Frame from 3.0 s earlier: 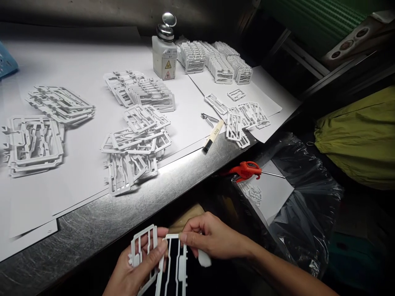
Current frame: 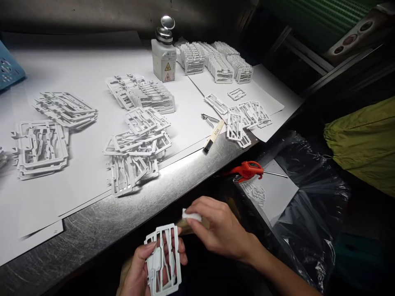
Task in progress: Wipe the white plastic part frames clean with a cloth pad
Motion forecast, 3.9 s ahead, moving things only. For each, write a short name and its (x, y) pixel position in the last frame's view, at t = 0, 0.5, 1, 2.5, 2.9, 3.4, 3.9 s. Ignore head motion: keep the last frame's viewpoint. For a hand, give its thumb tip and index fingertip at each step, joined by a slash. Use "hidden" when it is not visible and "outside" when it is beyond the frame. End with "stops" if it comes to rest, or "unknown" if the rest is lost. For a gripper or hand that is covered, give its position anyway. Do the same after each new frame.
white cloth pad: (192, 216) (183, 235) (159, 288) (176, 259) (175, 260) (169, 269) (189, 244)
bunch of white plastic frames: (163, 259) (163, 256) (161, 251) (154, 253) (152, 254) (150, 254) (158, 254)
left hand: (158, 236)/(176, 233) (158, 239)/(165, 234) (159, 232)/(169, 226) (154, 227)/(158, 225) (158, 226)/(158, 229) (159, 227)/(157, 235) (149, 231)/(162, 226)
right hand: (188, 222)/(181, 218) (183, 243)/(175, 236) (171, 293)/(165, 286) (171, 268)/(163, 261) (174, 269)/(166, 261) (174, 267)/(166, 261) (189, 249)/(182, 242)

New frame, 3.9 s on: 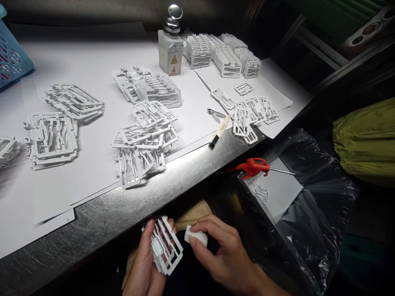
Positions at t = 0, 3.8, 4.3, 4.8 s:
white cloth pad: (196, 237) (208, 246) (185, 209) (190, 236)
right hand: (197, 241)/(190, 234) (199, 228)/(201, 237) (182, 217)/(175, 208) (193, 243)/(182, 235)

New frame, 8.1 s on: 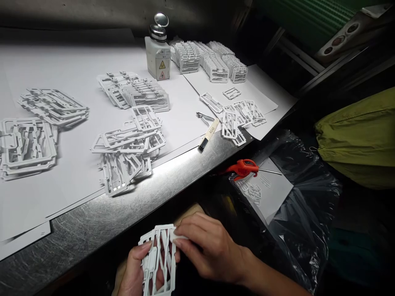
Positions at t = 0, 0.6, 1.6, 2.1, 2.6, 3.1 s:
white cloth pad: (180, 237) (177, 241) (184, 277) (181, 267) (174, 256) (172, 262)
bunch of white plastic frames: (159, 260) (157, 260) (158, 250) (156, 251) (153, 253) (147, 249)
left hand: (155, 239)/(168, 238) (154, 238)/(166, 237) (152, 233)/(168, 227) (150, 234)/(162, 226) (153, 235)/(160, 227) (156, 236)/(152, 227)
right hand: (183, 238)/(176, 232) (181, 242)/(175, 235) (179, 283)/(175, 276) (181, 273)/(176, 265) (170, 261)/(164, 252) (173, 262)/(168, 256)

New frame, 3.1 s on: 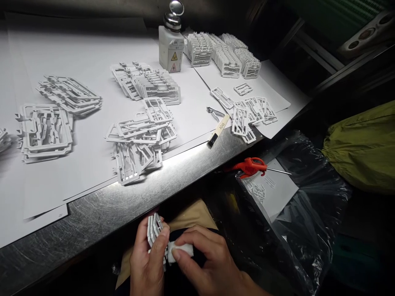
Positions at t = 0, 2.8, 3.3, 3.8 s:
white cloth pad: (181, 251) hidden (173, 225) (190, 235)
bunch of white plastic frames: (157, 237) hidden hidden (162, 249)
right hand: (182, 251)/(178, 245) (191, 285)/(181, 281) (177, 229)/(169, 217) (189, 247)/(180, 235)

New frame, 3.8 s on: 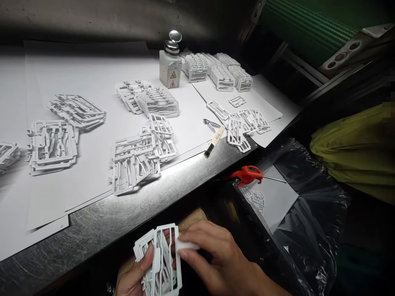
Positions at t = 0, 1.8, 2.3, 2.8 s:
white cloth pad: (186, 245) hidden (204, 276) (190, 219)
right hand: (185, 257)/(177, 245) (190, 270)/(197, 283) (191, 266)/(195, 271) (185, 227)/(181, 220)

